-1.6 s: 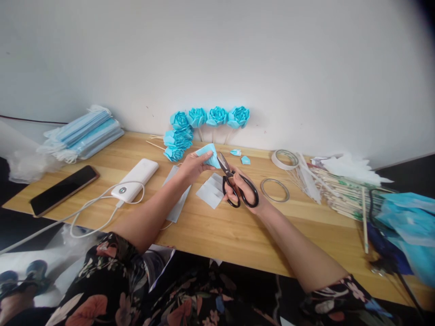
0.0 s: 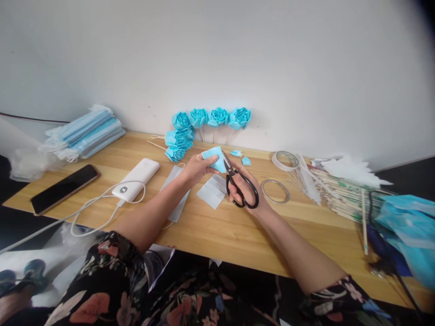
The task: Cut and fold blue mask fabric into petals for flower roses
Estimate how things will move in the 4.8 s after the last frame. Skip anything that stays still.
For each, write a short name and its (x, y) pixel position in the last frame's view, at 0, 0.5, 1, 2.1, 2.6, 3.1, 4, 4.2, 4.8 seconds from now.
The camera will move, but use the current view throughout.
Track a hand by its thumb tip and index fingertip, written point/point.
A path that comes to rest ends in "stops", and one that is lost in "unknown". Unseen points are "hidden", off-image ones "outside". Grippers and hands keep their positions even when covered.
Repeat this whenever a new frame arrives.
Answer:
black-handled scissors: (237, 180) (237, 180) (237, 181) (238, 181) (238, 181) (238, 180) (241, 180) (240, 180) (254, 171)
right hand: (234, 173)/(225, 162) (236, 173)/(223, 161) (236, 175)/(222, 162) (238, 174)/(226, 161) (235, 175)/(227, 161) (240, 174)/(226, 159) (242, 173)/(227, 158) (239, 174)/(227, 158) (264, 162)/(239, 152)

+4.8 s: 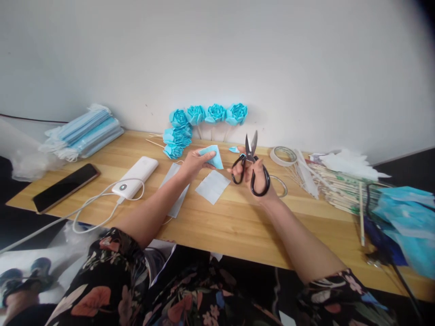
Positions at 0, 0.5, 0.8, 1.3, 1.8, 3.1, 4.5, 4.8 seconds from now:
black-handled scissors: (250, 165) (244, 169) (251, 166) (240, 172) (233, 179) (242, 181) stops
blue mask fabric piece: (212, 156) (223, 167) (231, 162) (208, 145) (212, 162) hidden (220, 174) (220, 174)
blue and white mask fabric piece: (213, 187) (213, 187) (213, 187) (213, 187) (213, 187) (223, 169) (224, 154) (220, 155)
left hand: (217, 153)/(216, 156) (231, 164)/(227, 169) (225, 159)/(224, 165) (205, 143)/(197, 151) (209, 161)/(208, 163) (227, 162)/(223, 164) (213, 145)/(208, 152) (209, 146)/(206, 153)
right hand: (259, 156)/(236, 147) (228, 171)/(232, 154) (235, 165)/(239, 150) (233, 170)/(232, 156) (229, 180)/(222, 169) (225, 166)/(228, 151) (240, 146)/(243, 157) (237, 150)/(239, 137)

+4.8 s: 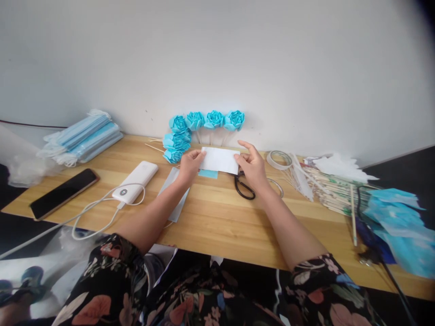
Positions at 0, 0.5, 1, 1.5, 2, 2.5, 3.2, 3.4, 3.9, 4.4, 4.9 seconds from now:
blue and white mask fabric piece: (220, 160) (217, 168) (222, 170) (227, 168) (228, 168) (230, 169) (229, 170) (229, 171) (226, 175) (227, 168) (222, 161)
left hand: (208, 151)/(206, 158) (212, 156)/(211, 158) (224, 167)/(221, 170) (228, 166)/(224, 172) (226, 166)/(222, 170) (227, 170)/(223, 170) (227, 172)/(224, 173) (227, 173)/(222, 174) (227, 170)/(226, 167) (223, 164)/(220, 167) (220, 158)/(215, 159)
right hand: (235, 155)/(237, 142) (230, 173)/(222, 172) (223, 171)/(220, 172) (226, 168)/(222, 155) (231, 161)/(229, 166) (236, 157)/(231, 167) (231, 161)/(230, 163) (230, 161)/(230, 163) (228, 164)/(227, 166) (226, 169)/(224, 154) (228, 168)/(226, 153)

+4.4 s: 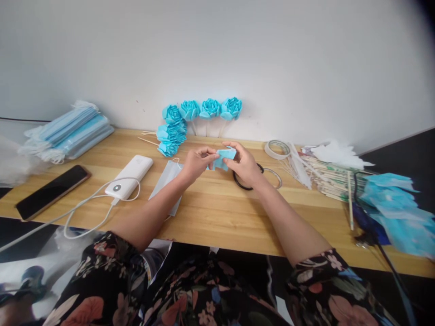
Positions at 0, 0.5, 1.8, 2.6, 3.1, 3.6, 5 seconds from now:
black-handled scissors: (239, 177) (239, 177) (257, 154) (236, 164) (237, 164) (241, 161) (251, 149)
blue and white mask fabric piece: (224, 158) (219, 151) (202, 142) (203, 140) (205, 143) (204, 141) (209, 145)
left hand: (220, 155)/(217, 157) (217, 148)/(212, 150) (205, 139)/(198, 147) (203, 137)/(199, 148) (207, 139)/(203, 149) (205, 137)/(200, 148) (210, 145)/(210, 147)
right hand: (223, 160)/(221, 145) (226, 158)/(223, 144) (251, 149)/(238, 148) (235, 158)/(219, 165) (236, 158)/(220, 163) (241, 154)/(227, 161) (245, 154)/(237, 145)

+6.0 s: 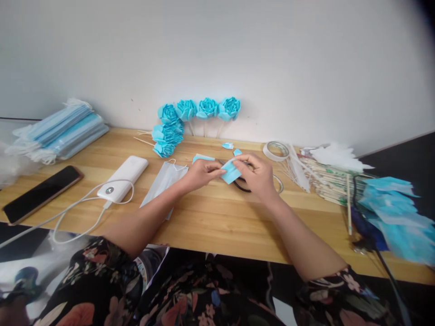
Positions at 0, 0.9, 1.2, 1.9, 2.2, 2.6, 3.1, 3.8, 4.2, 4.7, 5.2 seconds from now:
black-handled scissors: (241, 180) (241, 180) (241, 180) (241, 180) (241, 180) (241, 180) (241, 180) (241, 180) (238, 171) (241, 157) (240, 160)
blue and white mask fabric piece: (231, 171) (227, 176) (225, 176) (227, 166) (224, 163) (223, 163) (224, 163) (212, 155) (202, 148) stops
left hand: (227, 172)/(222, 180) (227, 172)/(230, 164) (225, 171)/(227, 175) (223, 165)/(223, 166) (222, 162)/(220, 165) (221, 162)/(218, 164) (220, 161)/(218, 163) (216, 157)/(211, 157) (205, 146)/(201, 148) (200, 145)/(197, 146) (203, 147)/(201, 147)
right hand: (234, 161)/(231, 163) (228, 166)/(226, 170) (225, 168)/(223, 162) (229, 168)/(227, 152) (228, 170)/(225, 153) (225, 171)/(223, 154) (224, 170)/(225, 151) (244, 160)/(238, 150) (241, 176)/(238, 165) (238, 164)/(221, 167) (236, 165)/(219, 168)

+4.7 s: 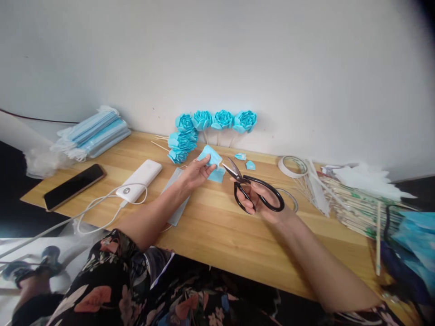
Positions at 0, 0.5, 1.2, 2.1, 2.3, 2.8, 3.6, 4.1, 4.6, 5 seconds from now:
blue and white mask fabric piece: (211, 156) (213, 158) (213, 157) (220, 164) (220, 163) (219, 164) (219, 164) (217, 164) (219, 166) (222, 170)
left hand: (212, 155)/(209, 156) (215, 157)/(212, 158) (214, 157)/(212, 158) (223, 163)/(219, 162) (223, 162)/(219, 161) (222, 162)/(220, 160) (222, 163)/(220, 163) (223, 163)/(219, 164) (224, 166)/(222, 167) (227, 169)/(226, 170)

